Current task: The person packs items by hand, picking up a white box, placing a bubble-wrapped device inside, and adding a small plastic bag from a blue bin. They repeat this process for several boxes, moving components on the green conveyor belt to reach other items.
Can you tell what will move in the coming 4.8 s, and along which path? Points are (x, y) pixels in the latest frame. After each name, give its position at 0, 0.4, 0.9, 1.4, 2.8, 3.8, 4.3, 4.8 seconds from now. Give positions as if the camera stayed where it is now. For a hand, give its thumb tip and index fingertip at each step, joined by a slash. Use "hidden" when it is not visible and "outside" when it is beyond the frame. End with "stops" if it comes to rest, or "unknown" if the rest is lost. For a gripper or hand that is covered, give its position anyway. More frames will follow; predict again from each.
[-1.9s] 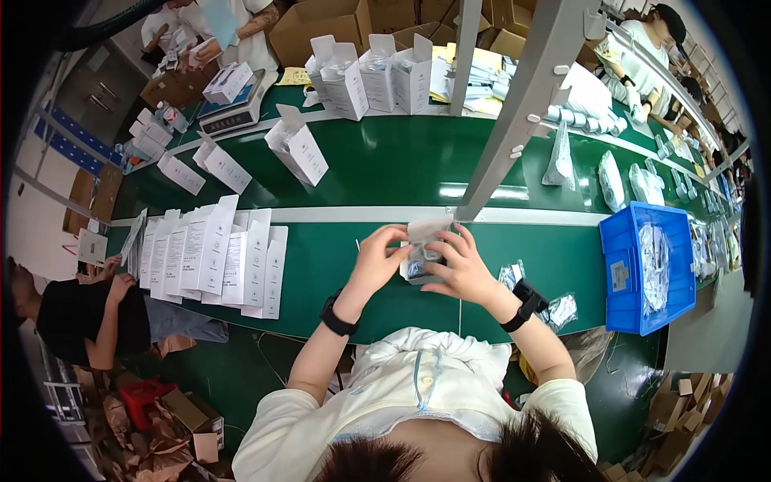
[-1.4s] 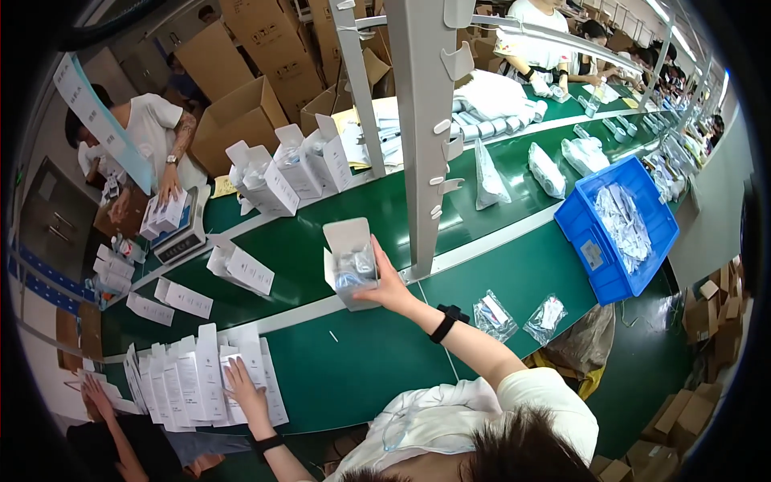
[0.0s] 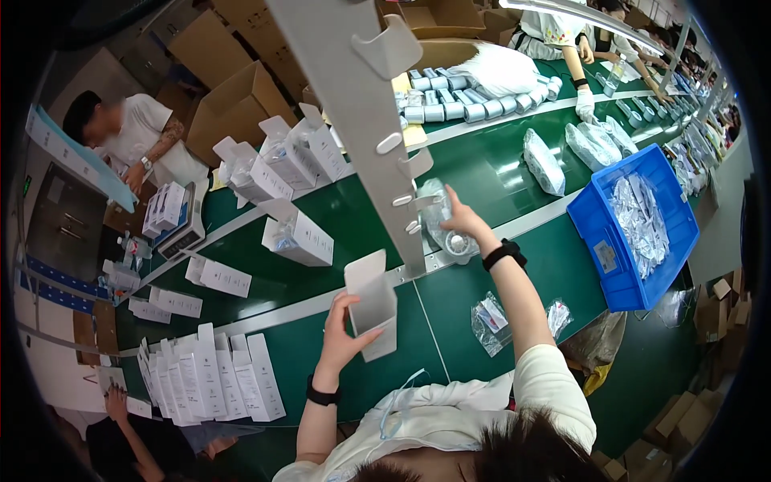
white product box: (372, 311) (387, 304) (366, 327) (367, 343) (314, 226) stops
white product box: hidden hidden hidden (244, 396) (339, 354) (387, 331) (380, 334) (382, 344)
bubble-wrapped device: (443, 223) (445, 275) (371, 344) (368, 347) (309, 212) (309, 212) hidden hidden
bubble-wrapped device: (543, 161) (543, 161) (543, 161) (543, 161) (543, 161) (462, 250) (395, 327) (382, 358)
small plastic accessory bag: (489, 323) (489, 323) (489, 323) (465, 310) hidden hidden hidden hidden
left hand: (378, 332)/(356, 301) (406, 323)/(368, 307) (392, 341)/(350, 330) (370, 339)/(363, 335) (348, 358)/(328, 327) (397, 330)/(375, 301) (389, 327)/(352, 319) (393, 350)/(364, 341)
right hand: (445, 227)/(450, 190) (448, 259)/(472, 223) (393, 337)/(379, 324) (462, 312)/(472, 285) (426, 277)/(419, 272) (459, 243)/(473, 206) (401, 309)/(411, 271) (536, 299)/(553, 279)

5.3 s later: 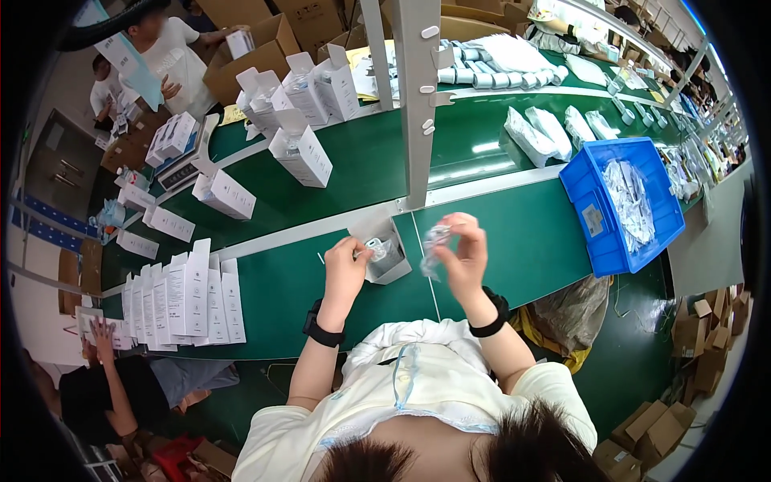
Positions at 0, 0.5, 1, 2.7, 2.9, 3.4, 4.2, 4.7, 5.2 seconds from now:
white product box: (382, 252) (376, 243) (316, 156) hidden hidden hidden (197, 201) stops
small plastic accessory bag: (435, 248) (383, 256) hidden hidden hidden hidden hidden hidden hidden
bunch of small plastic bags: hidden hidden hidden (588, 234) (582, 232) (579, 241) (484, 218) (488, 253) (488, 253)
bunch of small plastic bags: hidden hidden hidden (612, 197) (612, 197) (612, 197) (612, 197) (608, 215) (593, 220)
left hand: (370, 253)/(364, 249) (361, 239)/(356, 239) (298, 141)/(293, 138) (556, 132)/(550, 116) (613, 201)/(609, 185) (597, 217)/(584, 215) (486, 196)/(467, 186) (619, 195)/(614, 181) (606, 207)/(600, 207)
right hand: (434, 248)/(453, 229) (389, 278)/(384, 265) (475, 284)/(478, 276) (611, 252)/(625, 244) (593, 233)/(610, 243) (597, 220)/(599, 236) (492, 209)/(500, 196) (619, 224)/(625, 240) (595, 209)/(600, 219)

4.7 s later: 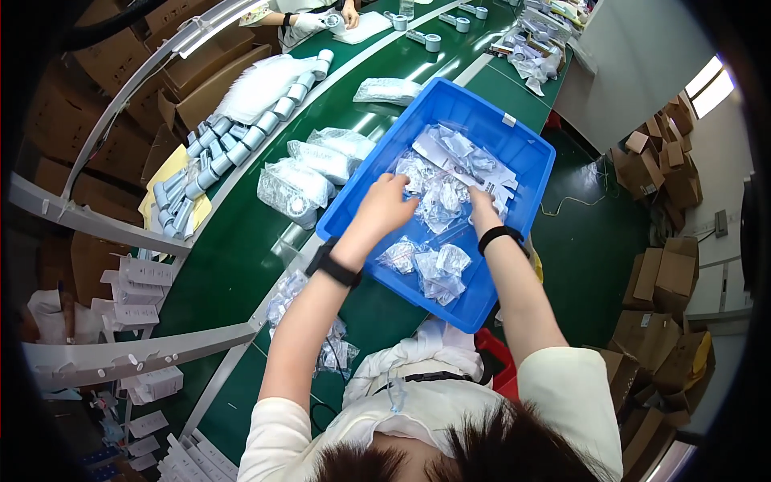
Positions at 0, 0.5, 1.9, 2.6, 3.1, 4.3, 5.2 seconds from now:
bunch of small plastic bags: (436, 195) (432, 195) (312, 304) stops
handful of small plastic bags: (428, 265) (428, 265) (428, 265) (411, 246) (348, 316) hidden hidden
small clear plastic bag: (290, 245) (290, 245) (262, 275) (272, 275) (323, 196) hidden hidden
small plastic bag with white cable: hidden hidden hidden (426, 290) (426, 290) (341, 324) (305, 397)
left hand: (411, 203)/(400, 183) (431, 184)/(427, 184) (286, 284)/(274, 271) (280, 286)/(272, 277) (333, 222)/(314, 205) (247, 436)/(230, 436) (262, 447)/(215, 438)
right hand: (460, 186)/(482, 191) (421, 192)/(437, 192) (399, 281)/(392, 256) (420, 265)/(411, 249) (364, 340)/(337, 323) (359, 291)/(341, 272) (240, 436)/(230, 397)

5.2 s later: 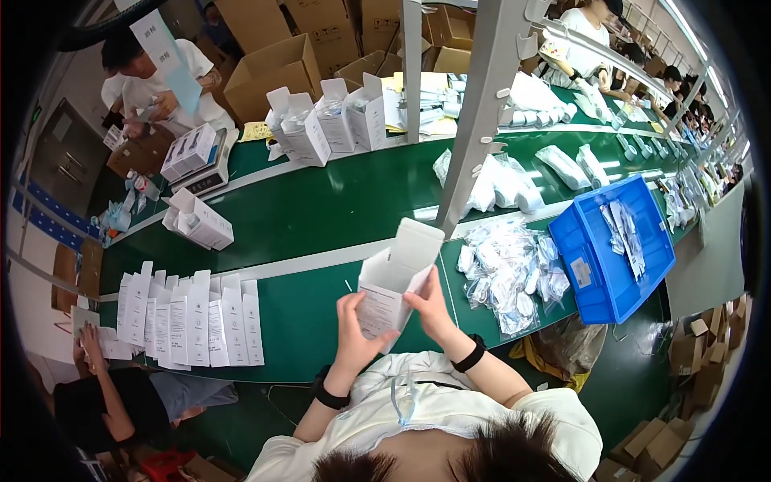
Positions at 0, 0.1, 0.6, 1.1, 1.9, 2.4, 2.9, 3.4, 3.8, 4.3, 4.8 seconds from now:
white product box: (392, 289) (403, 303) (389, 272) (376, 282) (388, 258) (375, 251) (376, 279) (379, 274) (381, 278) (368, 237) (321, 175)
white product box: hidden hidden hidden hidden hidden hidden hidden hidden (196, 319) (206, 308) (352, 300)
bubble-wrapped device: hidden hidden hidden (474, 208) (510, 190) (393, 231) (380, 286) (379, 279) (380, 282) (365, 239) (318, 170)
small plastic accessory bag: hidden hidden hidden hidden hidden hidden (496, 246) (413, 275) (385, 275) (378, 249) hidden
left hand: (390, 333)/(353, 282) (405, 330)/(376, 272) (397, 300)/(369, 254) (384, 304)/(357, 264) (402, 287)/(374, 259) (400, 273)/(363, 263) (387, 302)/(365, 277) (369, 277)/(363, 276) (333, 281)/(317, 266) (219, 328)/(189, 298) (366, 321)/(341, 282)
right hand: (403, 299)/(412, 260) (425, 302)/(428, 261) (449, 185)/(444, 171) (482, 191)/(482, 181) (511, 182)/(528, 167) (382, 249)/(407, 223) (490, 258)/(490, 240) (426, 273)/(434, 267) (395, 306)/(390, 271) (373, 268)/(381, 221) (394, 226)/(398, 200)

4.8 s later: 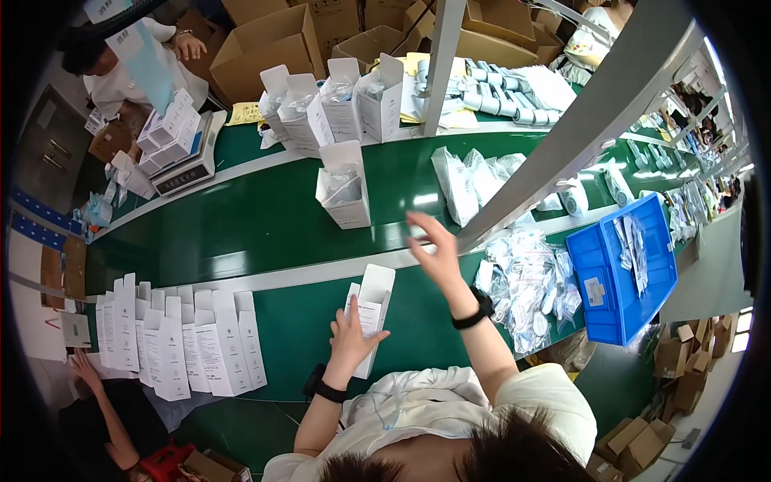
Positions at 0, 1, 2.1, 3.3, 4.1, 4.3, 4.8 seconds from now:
white product box: (366, 321) (402, 278) (329, 323) (378, 311) (381, 322) (378, 318) (370, 324)
bubble-wrapped device: (454, 184) (444, 190) (328, 324) (378, 310) (383, 325) (379, 319) (369, 335)
bubble-wrapped device: (483, 178) (483, 178) (447, 191) (441, 319) stops
small plastic accessory bag: hidden hidden hidden hidden (525, 301) (533, 293) (376, 304)
left hand: (377, 337)/(350, 296) (396, 310)/(378, 267) (352, 331)/(308, 325) (382, 326)/(342, 313) (376, 327)/(355, 305) (372, 317)/(364, 308) (357, 300)/(349, 299)
right hand: (417, 239)/(423, 210) (444, 190)/(446, 155) (433, 186)/(445, 163) (525, 276)/(535, 259) (520, 297)/(528, 281) (525, 297)/(533, 284) (383, 329)/(376, 309)

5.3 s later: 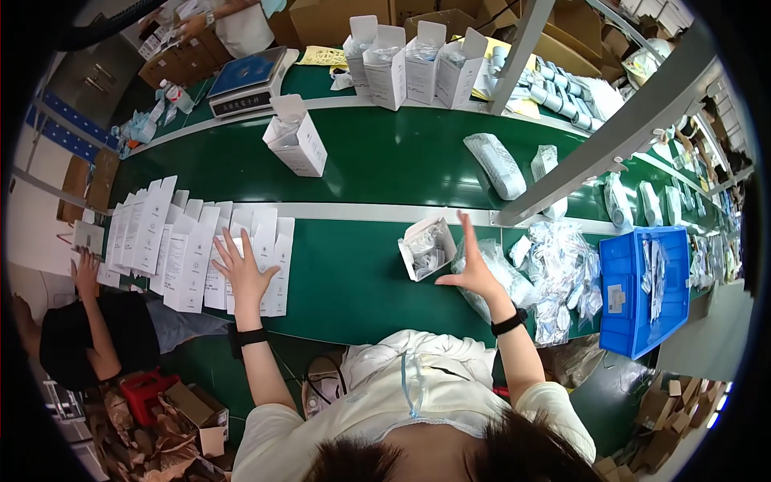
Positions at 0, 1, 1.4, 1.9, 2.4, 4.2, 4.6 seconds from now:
white product box: (258, 259) (383, 269) (413, 254) (409, 240) (399, 252) (392, 222) (402, 141)
white product box: hidden hidden hidden hidden hidden (361, 295) (361, 262)
bubble-wrapped device: (495, 165) (473, 176) (465, 204) (404, 244) (398, 252) (394, 226) (399, 150)
small plastic accessory bag: hidden hidden hidden hidden (527, 246) (398, 239) (404, 147)
left hand: (268, 265)/(242, 228) (390, 272)/(382, 233) (421, 265)/(398, 225) (422, 268)/(390, 244) (393, 264)/(386, 258) (364, 286)/(342, 253) (359, 259)/(339, 236)
right hand: (437, 274)/(464, 218) (468, 174)/(480, 143) (484, 204)/(484, 166) (502, 240)/(497, 225) (526, 251)/(529, 237) (396, 257)/(412, 187) (411, 168)/(439, 114)

